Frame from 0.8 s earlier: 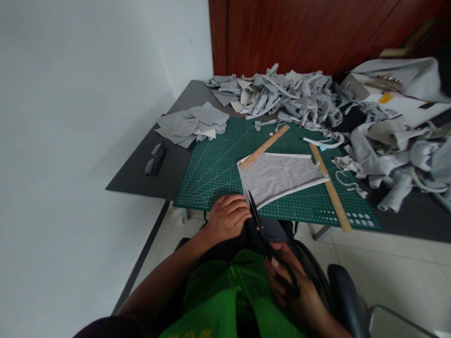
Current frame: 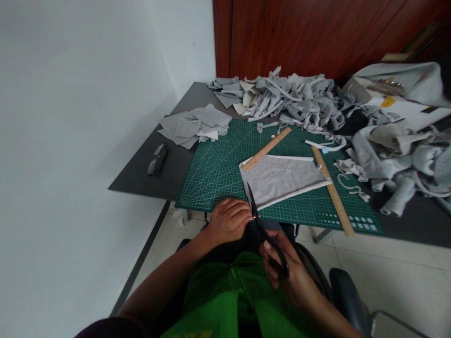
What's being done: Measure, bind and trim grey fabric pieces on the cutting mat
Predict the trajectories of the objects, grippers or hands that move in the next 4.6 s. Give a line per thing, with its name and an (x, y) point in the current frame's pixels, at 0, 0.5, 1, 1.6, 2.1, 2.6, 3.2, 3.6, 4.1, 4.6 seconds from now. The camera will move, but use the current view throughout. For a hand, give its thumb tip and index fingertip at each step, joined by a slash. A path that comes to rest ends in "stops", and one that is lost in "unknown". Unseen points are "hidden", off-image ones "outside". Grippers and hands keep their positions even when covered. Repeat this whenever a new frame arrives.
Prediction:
black scissors: (262, 232) (262, 232) (260, 232) (258, 233) (261, 228) (256, 217) (256, 217) (255, 219) (260, 226) (285, 238)
left hand: (252, 215)/(251, 218) (253, 216)/(252, 218) (253, 216)/(251, 219) (251, 216)/(251, 219) (251, 216)/(250, 218) (249, 216)/(250, 218) (249, 217)/(250, 218) (246, 217)/(251, 218) (249, 215)/(250, 217) (262, 230)/(259, 199)
right hand: (264, 242)/(264, 238) (263, 241)/(263, 237) (262, 243)/(261, 238) (259, 243)/(257, 238) (266, 236)/(264, 234) (260, 225)/(260, 224) (259, 225)/(259, 224) (256, 226)/(257, 225) (267, 232)/(264, 230) (304, 261)/(291, 248)

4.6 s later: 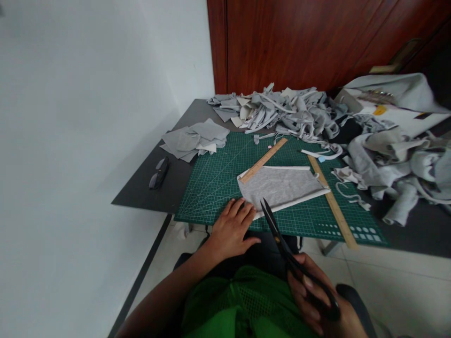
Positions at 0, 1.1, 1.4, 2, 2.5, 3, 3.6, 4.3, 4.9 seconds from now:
black scissors: (285, 252) (290, 235) (288, 245) (284, 255) (277, 247) (271, 241) (265, 232) stops
grey fabric piece with rolled edges: (280, 188) (282, 195) stops
left hand: (261, 242)/(257, 211) (238, 185)/(249, 181) (240, 184)/(248, 179) (245, 201)/(247, 185) (245, 208)/(243, 185) (244, 200)/(243, 185) (245, 203)/(241, 184) unknown
right hand: (303, 277)/(291, 263) (303, 245)/(296, 244) (301, 256)/(293, 250) (294, 267)/(288, 262) (287, 260)/(283, 255) (278, 252)/(277, 250) (269, 243)/(268, 239) stops

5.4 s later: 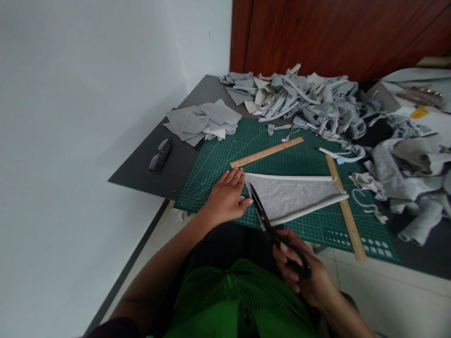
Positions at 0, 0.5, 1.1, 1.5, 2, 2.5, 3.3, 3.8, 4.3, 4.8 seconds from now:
black scissors: (272, 233) (265, 218) (265, 219) (264, 220) (266, 218) (263, 213) (263, 214) (264, 213) (279, 216) (278, 198)
small grey fabric offcut: hidden hidden hidden hidden hidden (259, 218) (259, 218) (258, 215) (246, 193) (240, 171)
left hand: (250, 199)/(245, 175) (249, 199)/(245, 175) (249, 199)/(244, 174) (249, 199)/(244, 174) (249, 199)/(244, 174) (249, 198)/(244, 174) (249, 199)/(245, 174) (249, 197)/(245, 174) (243, 186)/(240, 183) (231, 171)/(232, 180)
right hand: (280, 242)/(276, 240) (272, 229)/(272, 228) (269, 231)/(270, 227) (268, 231)/(268, 227) (274, 227)/(273, 225) (269, 220)/(269, 220) (267, 219)/(266, 218) (272, 220)/(271, 218) (287, 226)/(287, 224) (278, 202)/(278, 202)

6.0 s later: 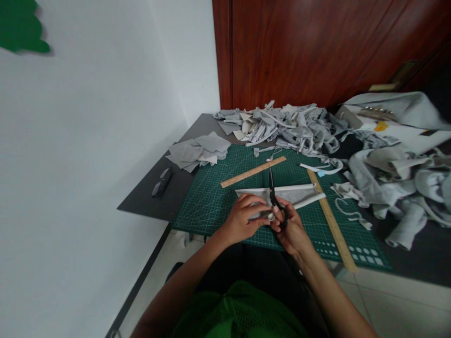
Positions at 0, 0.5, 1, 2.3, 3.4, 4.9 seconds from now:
black scissors: (274, 199) (313, 195) (346, 192) (253, 222) (329, 183) (316, 183)
grey fabric piece with rolled edges: (279, 199) (269, 200) (271, 208) (271, 208) (272, 207) (256, 207)
left hand: (269, 218)/(270, 213) (247, 214)/(250, 202) (264, 233)/(257, 205) (230, 196)/(240, 196) (256, 215)/(258, 206) (240, 194)/(237, 197)

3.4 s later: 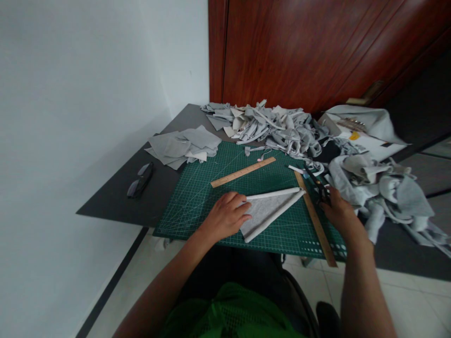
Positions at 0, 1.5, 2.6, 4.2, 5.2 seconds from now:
grey fabric piece with rolled edges: (265, 209) (246, 208) stops
wooden ruler: (314, 214) (314, 214) (314, 214) (317, 213) (324, 215)
left hand: (249, 217)/(251, 208) (232, 196)/(228, 199) (247, 212)/(244, 200) unknown
right hand: (321, 202)/(323, 188) (253, 229)/(256, 230) (253, 236)/(241, 229) (321, 217)/(325, 221) (300, 200)/(307, 191)

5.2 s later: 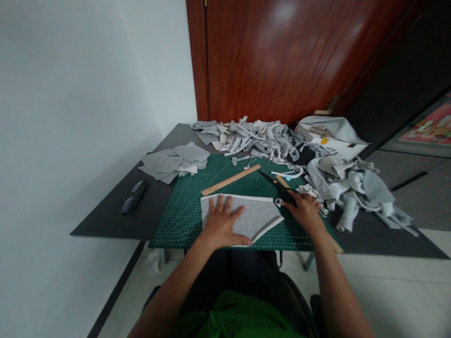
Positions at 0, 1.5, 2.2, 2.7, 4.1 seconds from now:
wooden ruler: (307, 212) (246, 207) (246, 215) (248, 232) (247, 229)
right hand: (285, 201)/(291, 192) (267, 210)/(255, 208) (271, 217)/(256, 213) (272, 233)/(259, 232) (260, 211)/(251, 202)

